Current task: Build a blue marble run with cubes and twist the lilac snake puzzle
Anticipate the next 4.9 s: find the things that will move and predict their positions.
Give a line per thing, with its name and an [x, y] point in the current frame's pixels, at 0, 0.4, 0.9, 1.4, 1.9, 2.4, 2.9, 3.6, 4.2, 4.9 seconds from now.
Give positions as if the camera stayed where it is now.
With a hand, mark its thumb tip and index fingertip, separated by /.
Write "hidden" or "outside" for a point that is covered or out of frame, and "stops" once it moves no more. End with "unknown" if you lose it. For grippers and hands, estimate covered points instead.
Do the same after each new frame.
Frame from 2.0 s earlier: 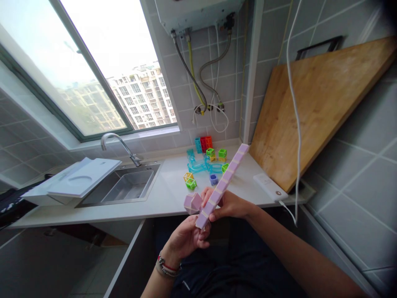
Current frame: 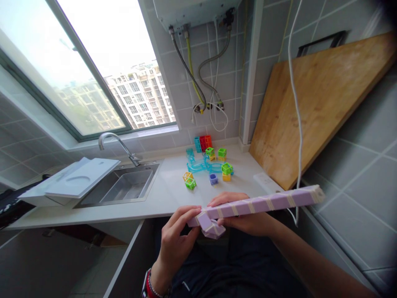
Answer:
lilac snake puzzle: [239, 208] [241, 208] [235, 204] [224, 212] [215, 203] [214, 205] [213, 208] [219, 218] [220, 214] [214, 207]
left hand: [199, 225]/[201, 212] [202, 227]/[206, 214] [200, 228]/[203, 217] [204, 228]/[206, 220] [182, 211]/[186, 201] [191, 219]/[191, 204] [193, 219]/[187, 205] [184, 238]/[183, 210] [202, 234]/[196, 217] [202, 228]/[198, 212]
right hand: [219, 226]/[211, 211] [219, 227]/[214, 215] [216, 227]/[212, 218] [222, 234]/[213, 223] [209, 212]/[207, 201] [206, 216]/[206, 209] [201, 218]/[200, 216] [204, 226]/[199, 218] [203, 220]/[203, 219] [203, 212]/[202, 216]

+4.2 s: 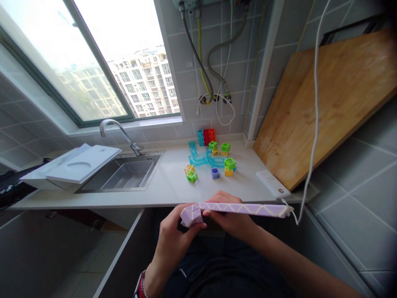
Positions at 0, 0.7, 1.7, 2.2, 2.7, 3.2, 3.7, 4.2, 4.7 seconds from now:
lilac snake puzzle: [223, 208] [217, 200] [216, 205] [217, 208] [214, 204] [226, 198] [223, 197] [226, 197] [223, 193]
left hand: [203, 226]/[198, 208] [203, 220]/[200, 204] [198, 217]/[193, 203] [200, 215]/[194, 204] [200, 212]/[192, 197] [203, 225]/[211, 198] [213, 209]/[219, 204] [215, 212]/[223, 205] [214, 215]/[219, 204]
right hand: [205, 212]/[205, 211] [206, 204]/[203, 208] [205, 212]/[199, 211] [216, 222]/[209, 210] [217, 214]/[210, 202] [234, 200]/[227, 192] [221, 199]/[220, 194] [218, 200]/[219, 199] [214, 196]/[220, 200]

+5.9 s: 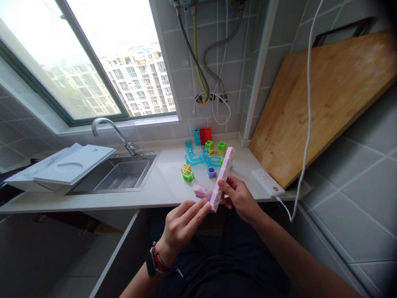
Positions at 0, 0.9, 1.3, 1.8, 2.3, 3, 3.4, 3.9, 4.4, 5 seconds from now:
lilac snake puzzle: [216, 194] [215, 195] [215, 196] [211, 198] [214, 199] [214, 196] [209, 202] [209, 208] [213, 207] [213, 211]
left hand: [200, 214]/[211, 204] [201, 213]/[208, 204] [201, 215]/[204, 203] [204, 215]/[202, 203] [204, 212]/[209, 203] [208, 216]/[211, 207] [206, 210]/[210, 209] [205, 208]/[214, 216] [214, 214]/[222, 220] [217, 222]/[219, 231]
right hand: [219, 182]/[219, 187] [219, 183]/[221, 187] [221, 185]/[220, 189] [220, 184]/[219, 186] [209, 196]/[210, 198] [205, 196]/[214, 204] [208, 199]/[207, 196] [210, 204]/[207, 200] [216, 205]/[214, 202] [207, 206]/[212, 209]

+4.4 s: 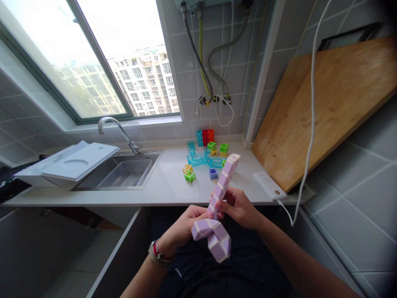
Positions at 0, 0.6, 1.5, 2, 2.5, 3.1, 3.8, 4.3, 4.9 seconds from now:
lilac snake puzzle: [213, 207] [214, 211] [212, 190] [205, 206] [198, 206] [195, 205] [201, 206] [200, 202] [205, 204]
left hand: [215, 214]/[222, 221] [217, 223]/[219, 231] [189, 218]/[180, 203] [201, 216]/[203, 208] [194, 214]/[193, 205] [186, 209]/[186, 200] [189, 206]/[195, 201] [190, 207]/[193, 200] [195, 208]/[203, 207]
right hand: [216, 205]/[215, 203] [207, 206]/[213, 209] [212, 195]/[211, 193] [205, 214]/[209, 204] [201, 209]/[208, 202] [197, 214]/[199, 206] [202, 212]/[201, 209] [209, 206]/[209, 200] [207, 211]/[206, 200]

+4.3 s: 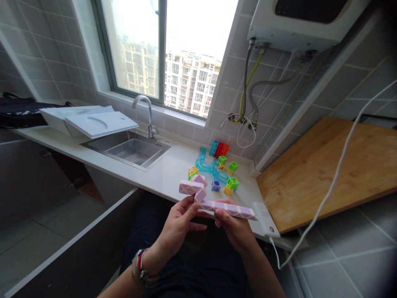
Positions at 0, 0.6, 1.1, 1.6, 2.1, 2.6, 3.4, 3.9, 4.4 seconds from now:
lilac snake puzzle: [208, 204] [212, 208] [205, 207] [206, 205] [208, 205] [206, 202] [200, 195] [203, 205] [207, 210]
left hand: [200, 204]/[201, 200] [204, 208]/[208, 210] [200, 215]/[201, 206] [199, 212]/[198, 204] [202, 218]/[201, 207] [199, 216]/[200, 203] [195, 206]/[193, 197] [195, 203]/[197, 204] [198, 207]/[200, 208]
right hand: [217, 211]/[216, 206] [213, 215]/[213, 205] [204, 213]/[206, 214] [214, 203]/[207, 216] [216, 195]/[216, 222] [212, 188]/[211, 210] [204, 192]/[205, 211] [206, 212]/[200, 211] [214, 218]/[206, 210]

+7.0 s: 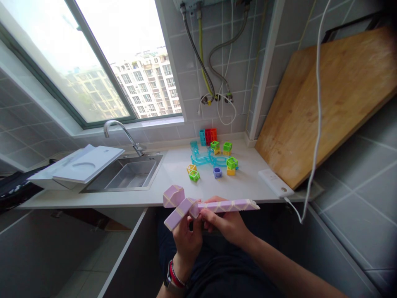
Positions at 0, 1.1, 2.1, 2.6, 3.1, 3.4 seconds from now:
lilac snake puzzle: [197, 208] [197, 204] [203, 214] [202, 206] [206, 209] [209, 212]
left hand: [200, 216]/[198, 206] [203, 209]/[203, 196] [199, 217]/[205, 207] [200, 208]/[196, 192] [202, 214]/[201, 197] [202, 216]/[206, 203]
right hand: [203, 212]/[202, 212] [212, 197]/[208, 210] [207, 227]/[207, 227] [212, 204]/[212, 206] [217, 209]/[211, 207] [221, 214]/[212, 208]

